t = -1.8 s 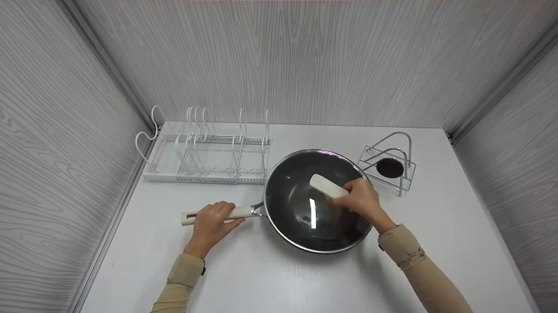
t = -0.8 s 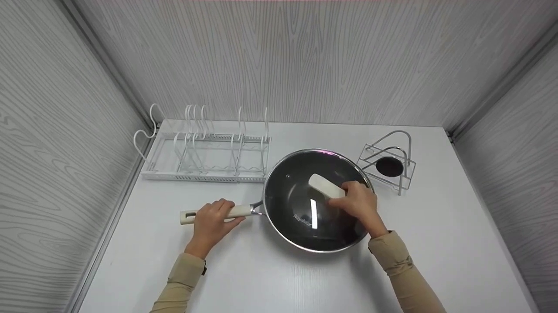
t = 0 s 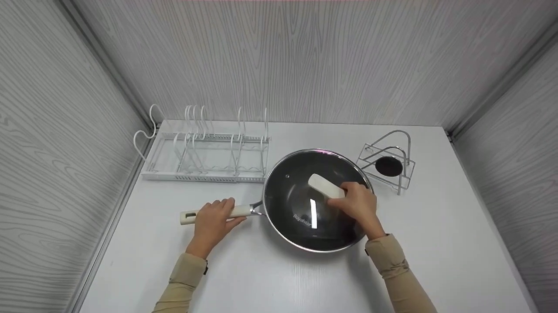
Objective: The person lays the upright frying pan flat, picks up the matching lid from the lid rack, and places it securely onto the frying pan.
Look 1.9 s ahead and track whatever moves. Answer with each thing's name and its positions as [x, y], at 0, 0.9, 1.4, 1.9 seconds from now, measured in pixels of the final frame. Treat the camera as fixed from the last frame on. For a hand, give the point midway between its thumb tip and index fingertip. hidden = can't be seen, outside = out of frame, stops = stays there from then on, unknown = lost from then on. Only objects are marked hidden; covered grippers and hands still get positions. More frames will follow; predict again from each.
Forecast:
right hand: [332, 195] [332, 195] [331, 195] [348, 199]

